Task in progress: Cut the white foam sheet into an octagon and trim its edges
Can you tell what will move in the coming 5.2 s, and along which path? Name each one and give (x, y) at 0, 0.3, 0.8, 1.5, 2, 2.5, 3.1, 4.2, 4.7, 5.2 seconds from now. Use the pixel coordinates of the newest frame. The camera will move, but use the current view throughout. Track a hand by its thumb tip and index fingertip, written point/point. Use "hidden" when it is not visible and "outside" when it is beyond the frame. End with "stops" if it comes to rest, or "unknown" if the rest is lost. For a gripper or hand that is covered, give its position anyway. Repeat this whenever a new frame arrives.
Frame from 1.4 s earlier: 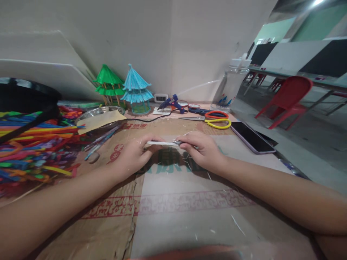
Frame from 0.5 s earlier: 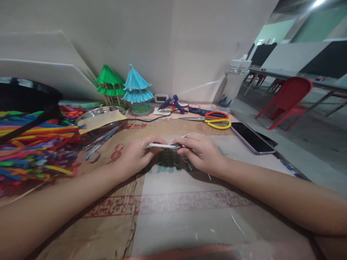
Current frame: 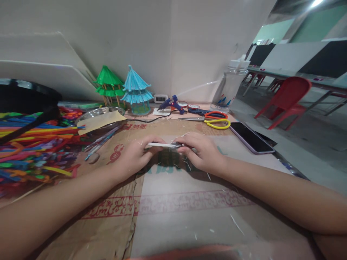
small metal craft knife: (181, 145) (180, 145) (179, 145) (180, 143) (181, 144) (184, 140) (178, 147) (177, 147) (176, 147) (185, 129)
left hand: (159, 146)/(164, 145) (158, 147)/(164, 145) (158, 147)/(164, 146) (158, 147)/(164, 145) (159, 147)/(164, 146) (157, 145)/(163, 143) (158, 150)/(166, 147) (159, 149)/(166, 146) (161, 149)/(168, 147) (160, 143)/(160, 138)
right hand: (178, 149)/(174, 145) (178, 148)/(173, 145) (178, 150)/(172, 145) (179, 147)/(174, 144) (180, 147)/(174, 144) (181, 145)/(176, 140) (176, 153)/(170, 145) (175, 150)/(170, 144) (175, 150)/(168, 144) (184, 133)/(180, 129)

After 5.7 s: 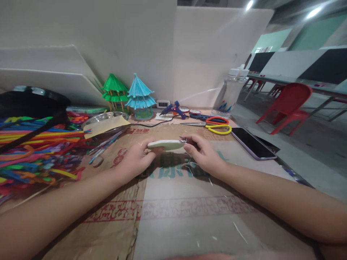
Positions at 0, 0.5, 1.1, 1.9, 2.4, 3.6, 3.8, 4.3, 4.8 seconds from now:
small metal craft knife: (187, 140) (185, 145) (183, 144) (186, 145) (183, 147) (181, 151) (180, 151) (181, 148) (186, 144)
right hand: (182, 145)/(180, 141) (182, 149)/(178, 142) (182, 148)/(178, 141) (184, 148)/(179, 144) (182, 150)/(177, 147) (180, 155)/(174, 149) (180, 155)/(174, 149) (180, 153)/(175, 148) (183, 148)/(179, 144)

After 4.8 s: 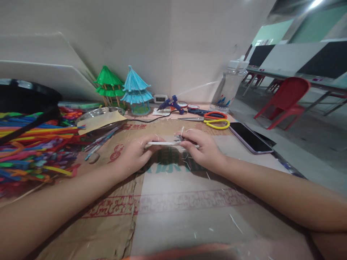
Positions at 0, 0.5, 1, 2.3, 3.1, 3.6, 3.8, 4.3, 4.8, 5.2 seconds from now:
small metal craft knife: (183, 139) (177, 146) (182, 139) (182, 139) (180, 142) (180, 142) (180, 142) (178, 143) (180, 142) (185, 135)
left hand: (159, 145)/(164, 146) (158, 148)/(165, 147) (158, 146)/(163, 146) (158, 146)/(161, 146) (157, 149)/(161, 149) (158, 149)/(163, 149) (158, 148)/(163, 149) (158, 149)/(163, 150) (159, 148)/(163, 149) (160, 145)/(160, 139)
right hand: (180, 143)/(176, 139) (175, 151)/(171, 146) (180, 142)/(174, 139) (181, 143)/(177, 139) (179, 147)/(176, 142) (179, 146)/(175, 141) (179, 147)/(175, 141) (178, 148)/(175, 142) (179, 144)/(176, 142) (181, 140)/(178, 137)

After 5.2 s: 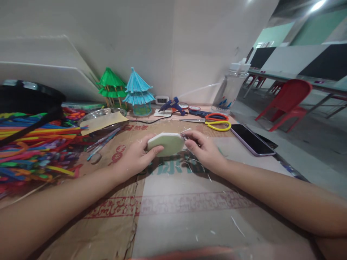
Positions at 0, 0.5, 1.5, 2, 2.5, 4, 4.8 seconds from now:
small metal craft knife: (187, 136) (185, 138) (182, 144) (181, 146) (182, 146) (179, 148) (185, 136)
left hand: (162, 146)/(162, 141) (158, 146)/(162, 145) (153, 147)/(163, 143) (155, 148)/(164, 146) (155, 148)/(164, 146) (160, 149)/(166, 149) (162, 148)/(163, 147)
right hand: (182, 142)/(179, 139) (183, 145)/(179, 140) (181, 148)/(177, 143) (181, 149)/(178, 147) (181, 150)/(177, 145) (178, 153)/(174, 147) (184, 140)/(180, 136)

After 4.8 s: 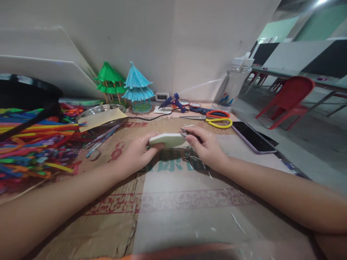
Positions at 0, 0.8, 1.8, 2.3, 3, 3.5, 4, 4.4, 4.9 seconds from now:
small metal craft knife: (186, 133) (187, 133) (184, 137) (186, 135) (181, 140) stops
right hand: (185, 137)/(181, 133) (186, 137)/(182, 133) (185, 141)/(182, 136) (187, 139)/(183, 135) (183, 144)/(180, 138) (185, 141)/(181, 135) (184, 143)/(181, 137) stops

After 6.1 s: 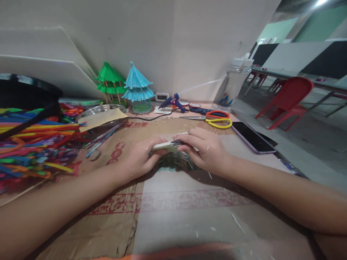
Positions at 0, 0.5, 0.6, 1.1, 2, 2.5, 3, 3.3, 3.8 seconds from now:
white and pale green foam octagon: (166, 145) (166, 146) (167, 146) (167, 145) (166, 148) (167, 148) (167, 142) (166, 140) (163, 130)
small metal craft knife: (177, 142) (177, 142) (180, 140) (180, 140) (177, 146) (177, 146) (187, 133) (191, 131) (223, 158)
left hand: (162, 150)/(166, 149) (161, 152)/(167, 149) (162, 150)/(167, 148) (161, 149)/(167, 149) (162, 150)/(169, 148) (162, 150)/(169, 148) (164, 144)/(164, 137) (161, 140)/(161, 134) (157, 135)/(160, 131)
right hand: (178, 148)/(175, 140) (179, 147)/(174, 141) (180, 144)/(176, 139) (180, 146)/(176, 139) (178, 152)/(174, 145) (178, 151)/(173, 145) (182, 137)/(181, 134) (185, 131)/(185, 138) (218, 159)/(223, 174)

